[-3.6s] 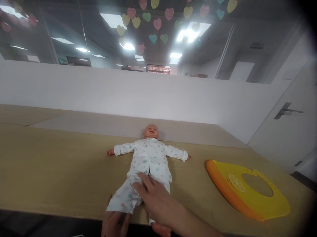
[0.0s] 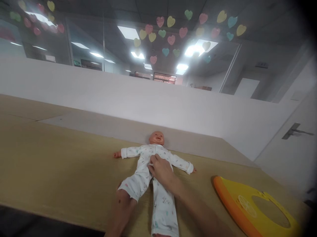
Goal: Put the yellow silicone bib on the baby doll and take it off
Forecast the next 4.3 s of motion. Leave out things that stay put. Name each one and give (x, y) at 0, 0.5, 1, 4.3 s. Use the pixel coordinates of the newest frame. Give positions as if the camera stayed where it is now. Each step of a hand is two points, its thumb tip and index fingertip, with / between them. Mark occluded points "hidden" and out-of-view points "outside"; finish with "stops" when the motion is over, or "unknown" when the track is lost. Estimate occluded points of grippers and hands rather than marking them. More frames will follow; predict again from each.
left hand: (130, 194)/(130, 187) (133, 197)/(138, 190) unknown
right hand: (150, 165)/(150, 164) (148, 165)/(146, 163) (155, 160)/(150, 157) unknown

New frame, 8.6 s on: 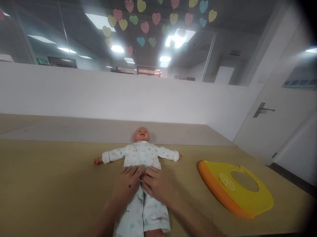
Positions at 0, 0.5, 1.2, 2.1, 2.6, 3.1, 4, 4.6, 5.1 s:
left hand: (134, 175)/(143, 169) (136, 177)/(142, 178) (143, 179)/(147, 173) (129, 177)/(132, 175) (123, 180)/(124, 175) (119, 181)/(125, 172) (121, 185)/(125, 182) (116, 166)/(120, 165) (119, 156)/(121, 157)
right hand: (142, 181)/(142, 184) (164, 184)/(159, 170) (163, 179)/(158, 179) unknown

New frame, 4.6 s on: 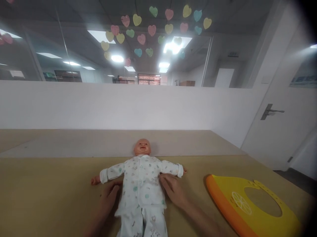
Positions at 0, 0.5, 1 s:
left hand: (116, 186)/(121, 184) (119, 173)/(121, 173) (128, 150)/(129, 153)
right hand: (163, 179)/(157, 180) (165, 186)/(158, 181) (154, 150)/(154, 153)

